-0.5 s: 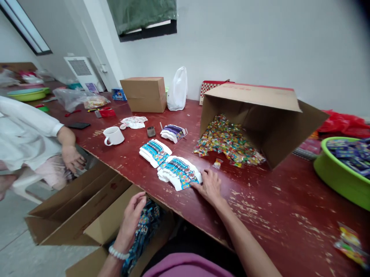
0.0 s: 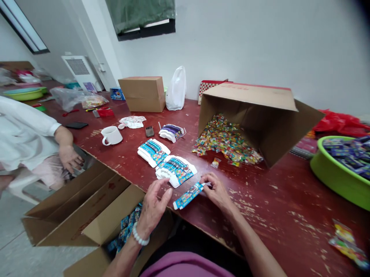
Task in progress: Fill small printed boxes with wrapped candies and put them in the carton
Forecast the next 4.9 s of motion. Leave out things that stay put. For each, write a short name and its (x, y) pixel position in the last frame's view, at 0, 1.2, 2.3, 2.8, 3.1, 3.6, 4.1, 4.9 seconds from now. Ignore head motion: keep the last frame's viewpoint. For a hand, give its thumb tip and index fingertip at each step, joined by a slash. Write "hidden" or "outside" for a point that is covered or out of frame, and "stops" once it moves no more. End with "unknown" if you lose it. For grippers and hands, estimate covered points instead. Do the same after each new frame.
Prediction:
small blue printed box: (189, 195) (174, 218) (183, 204) (185, 212) (183, 220) (184, 224) (184, 223) (181, 224)
left hand: (169, 190)/(170, 180) (189, 231)/(188, 232) (190, 209)/(186, 197) (187, 204)/(184, 191) (186, 201)/(187, 197) (186, 202)/(182, 188) (181, 193)/(194, 194) (183, 193)/(192, 190)
right hand: (204, 186)/(201, 185) (191, 213)/(183, 213) (188, 194)/(188, 201) (191, 193)/(188, 191) (189, 195)/(191, 201) (188, 198)/(190, 198) (188, 202)/(189, 206) (187, 207)/(184, 210)

